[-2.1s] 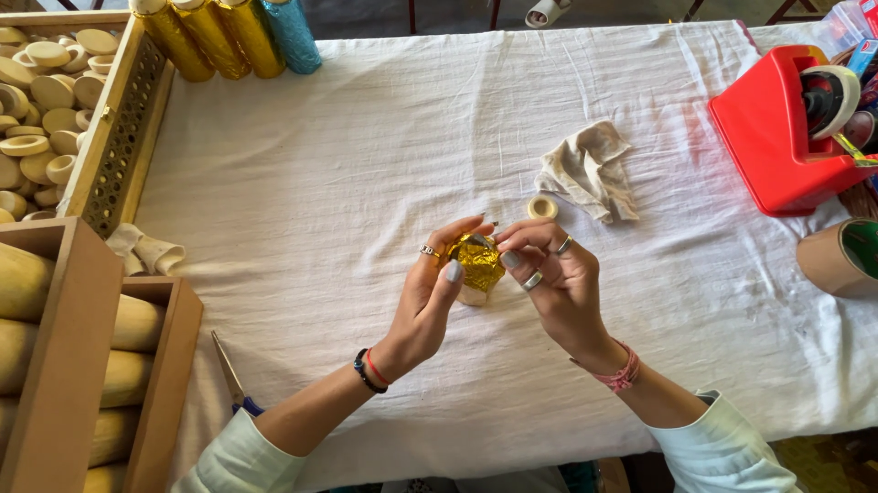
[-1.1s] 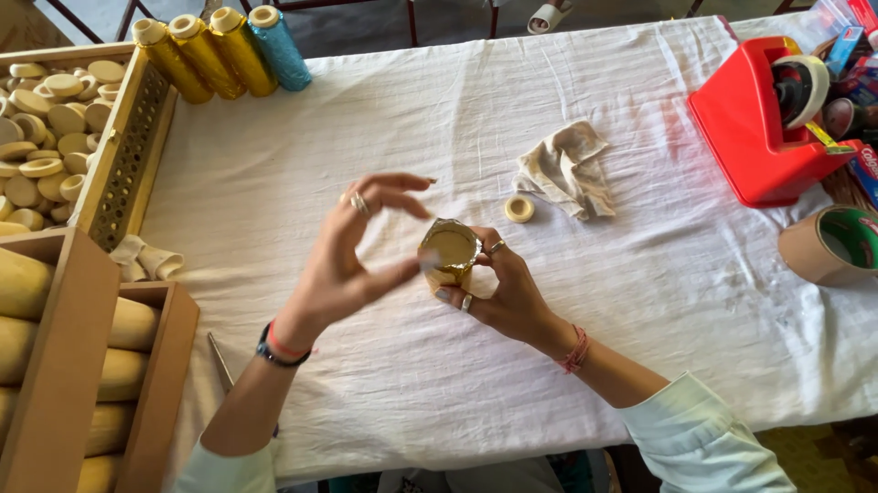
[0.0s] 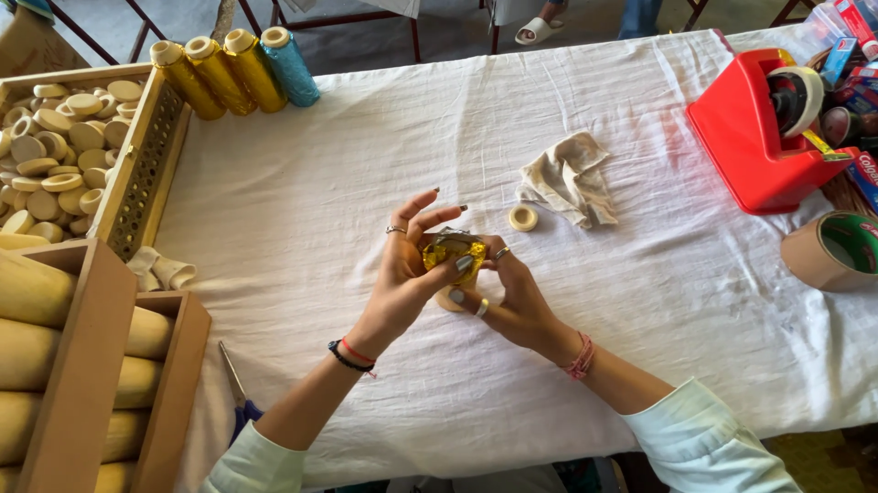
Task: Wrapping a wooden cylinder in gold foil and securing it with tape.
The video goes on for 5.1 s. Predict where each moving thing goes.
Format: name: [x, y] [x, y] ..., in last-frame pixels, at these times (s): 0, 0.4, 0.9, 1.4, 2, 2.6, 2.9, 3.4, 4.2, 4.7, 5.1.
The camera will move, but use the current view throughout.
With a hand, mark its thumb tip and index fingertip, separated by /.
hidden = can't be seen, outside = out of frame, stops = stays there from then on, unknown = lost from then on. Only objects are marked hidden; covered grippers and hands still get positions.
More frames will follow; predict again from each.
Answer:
left hand: [458, 264]/[435, 194] [455, 256]/[448, 202] [470, 324]/[462, 307] [461, 307]/[457, 279] [452, 298]/[455, 271] [455, 301]/[464, 267] [457, 307]/[465, 272] [456, 300]/[464, 269] [458, 298]/[465, 269] [456, 304]/[464, 281] [459, 302]/[468, 277]
right hand: [454, 293]/[458, 247] [467, 272]/[462, 248] [470, 271]/[462, 253] [470, 270]/[465, 246] [471, 275]/[467, 249] [478, 265]/[473, 234] [478, 244]/[488, 246] [508, 241]/[495, 234] [478, 246]/[461, 228] [474, 255]/[454, 242] [474, 254]/[453, 246]

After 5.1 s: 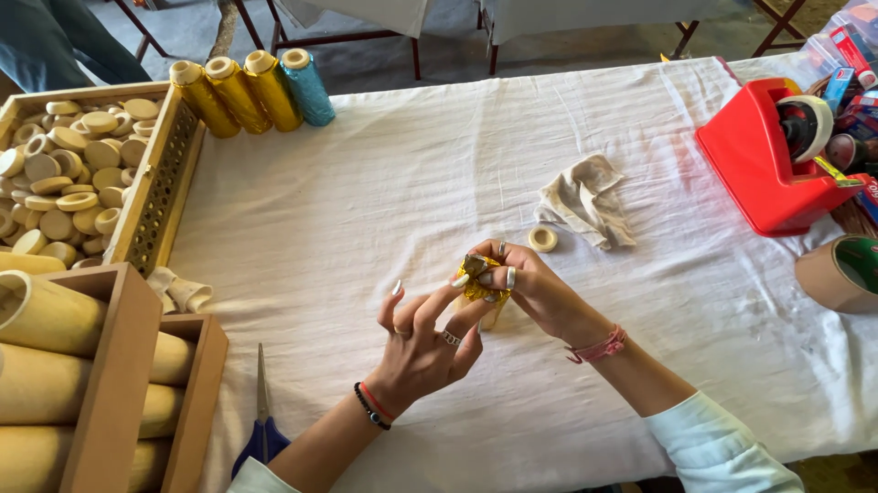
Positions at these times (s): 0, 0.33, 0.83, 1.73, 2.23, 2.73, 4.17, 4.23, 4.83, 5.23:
left hand: [475, 322]/[486, 297] [478, 324]/[483, 296] [484, 334]/[479, 303] [466, 281]/[479, 243] [464, 277]/[490, 247] [467, 275]/[486, 246] [477, 293]/[484, 255] [478, 295]/[484, 256] [453, 298]/[481, 245] [453, 287]/[460, 276]
right hand: [491, 274]/[468, 265] [486, 275]/[474, 263] [488, 275]/[472, 270] [487, 275]/[472, 257] [486, 274]/[490, 266] [491, 294]/[488, 273] [485, 299]/[490, 278] [486, 299]/[494, 277] [493, 298]/[482, 269] [489, 302]/[478, 276]

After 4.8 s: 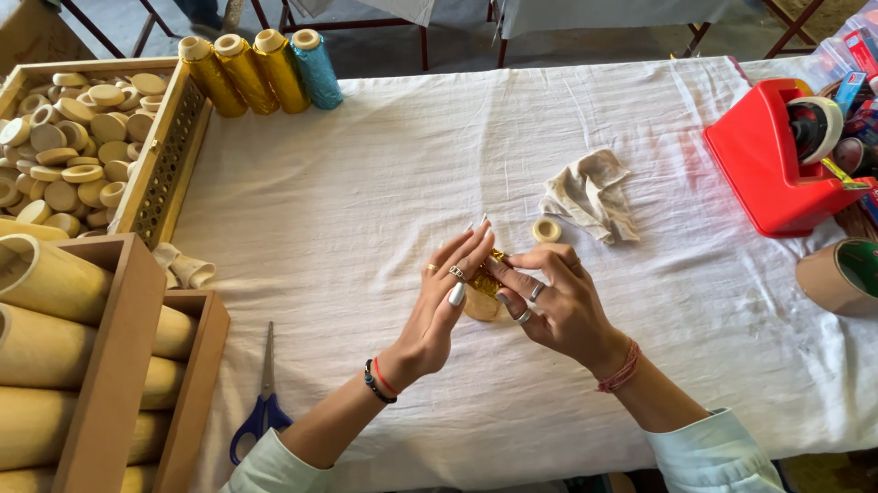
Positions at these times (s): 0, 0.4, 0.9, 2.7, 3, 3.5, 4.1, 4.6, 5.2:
small piece of clear tape: hidden hidden hidden hidden hidden hidden [853, 172] [858, 177] [651, 253]
left hand: [463, 289]/[492, 238] [462, 279]/[470, 268] [472, 285]/[481, 259] [472, 297]/[478, 284] [479, 294]/[486, 281] [478, 286]/[487, 272] stops
right hand: [501, 291]/[492, 262] [498, 295]/[487, 269] [496, 293]/[498, 264] [829, 179]/[833, 190] [839, 176]/[829, 185] [875, 146]/[877, 150] outside [859, 190]/outside [668, 255]/[687, 224]

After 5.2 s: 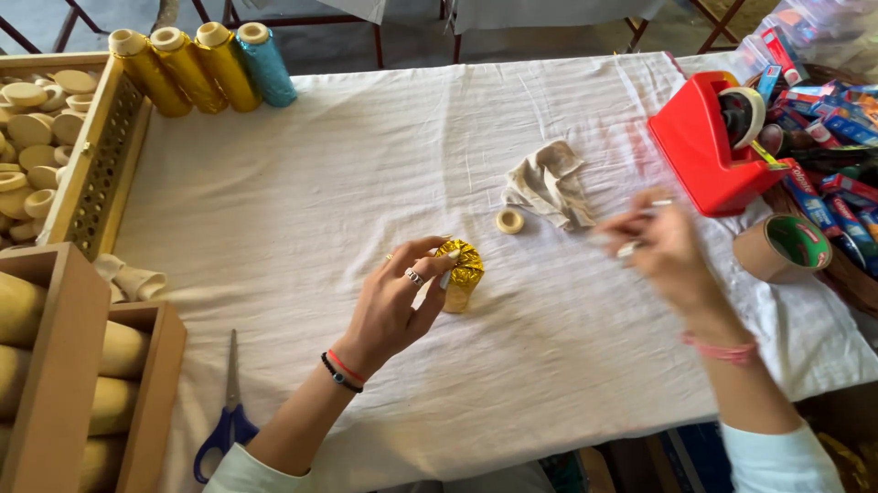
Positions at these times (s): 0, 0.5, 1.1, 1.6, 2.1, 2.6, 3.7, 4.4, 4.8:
wooden cylinder wrapped in gold foil: [460, 273] [450, 271] [447, 276] [443, 277] [446, 278] [447, 278] [449, 268] [445, 269] [417, 246]
small round wooden cap: [509, 220] hidden hidden hidden hidden hidden hidden [499, 219] [482, 219]
small piece of clear tape: [604, 240] [459, 252] [451, 259] hidden hidden hidden hidden hidden hidden
left hand: [442, 278]/[450, 262] [436, 278]/[441, 261] [439, 281]/[439, 263] [438, 282]/[437, 261] [438, 281]/[434, 258] [440, 280]/[426, 246] [439, 284]/[438, 239] [450, 296]/[431, 238] [400, 247]/[393, 227]
right hand: [618, 241]/[634, 211] [470, 251]/[482, 229] [460, 261]/[478, 244] [455, 264]/[476, 252] [455, 263]/[476, 252] [454, 251]/[480, 250] [498, 251]/[480, 235] [496, 235]/[492, 207] [491, 220]/[476, 204]

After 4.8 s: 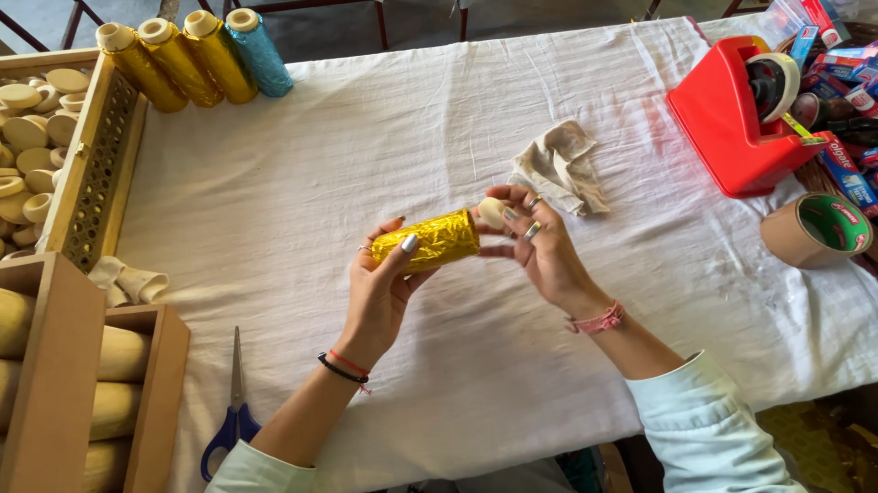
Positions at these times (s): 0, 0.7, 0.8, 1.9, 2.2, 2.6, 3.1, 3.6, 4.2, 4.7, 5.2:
wooden cylinder wrapped in gold foil: [427, 241] [462, 256] [456, 261] [450, 267] [457, 264] [453, 266] [454, 267] [455, 265] [447, 273] stops
small round wooden cap: [495, 212] [512, 206] [506, 210] hidden hidden hidden [515, 278] [508, 207] [458, 250] [453, 252] [448, 257]
left hand: [408, 244]/[401, 221] [474, 289]/[446, 237] [474, 293]/[451, 245] [452, 276]/[450, 233] [454, 277]/[446, 250] [448, 276]/[446, 270] [454, 277]/[449, 272] [456, 275]/[453, 267] [445, 274]/[436, 252] [430, 269]/[403, 230] [430, 268]/[416, 232]
right hand: [504, 214]/[489, 196] [531, 206]/[516, 191] [527, 212]/[512, 196] [463, 298]/[460, 273] [466, 295]/[460, 271] [464, 292]/[470, 263] [476, 282]/[474, 250] [518, 217]/[508, 202] [471, 270]/[472, 254] [462, 274]/[459, 261] [462, 277]/[451, 263]

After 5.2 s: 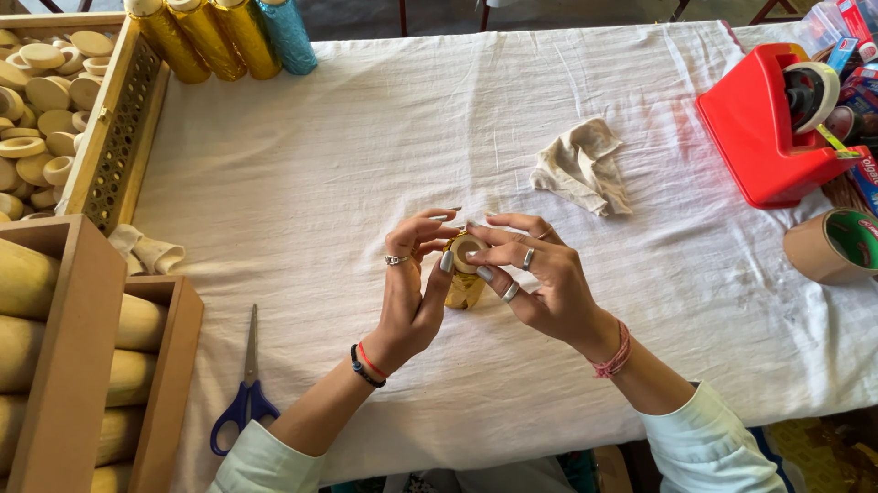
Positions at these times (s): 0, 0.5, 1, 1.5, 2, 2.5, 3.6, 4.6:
left hand: [448, 262]/[438, 225] [484, 300]/[449, 227] [484, 292]/[451, 244] [487, 290]/[452, 243] [492, 291]/[450, 234] [482, 287]/[451, 232] [465, 265]/[454, 228] [468, 311]/[468, 255]
right hand: [481, 273]/[472, 258] [494, 266]/[484, 245] [472, 286]/[468, 244] [480, 277]/[479, 262] [484, 265]/[485, 254] [488, 268]/[487, 258] [480, 267]/[470, 254] [502, 252]/[492, 216]

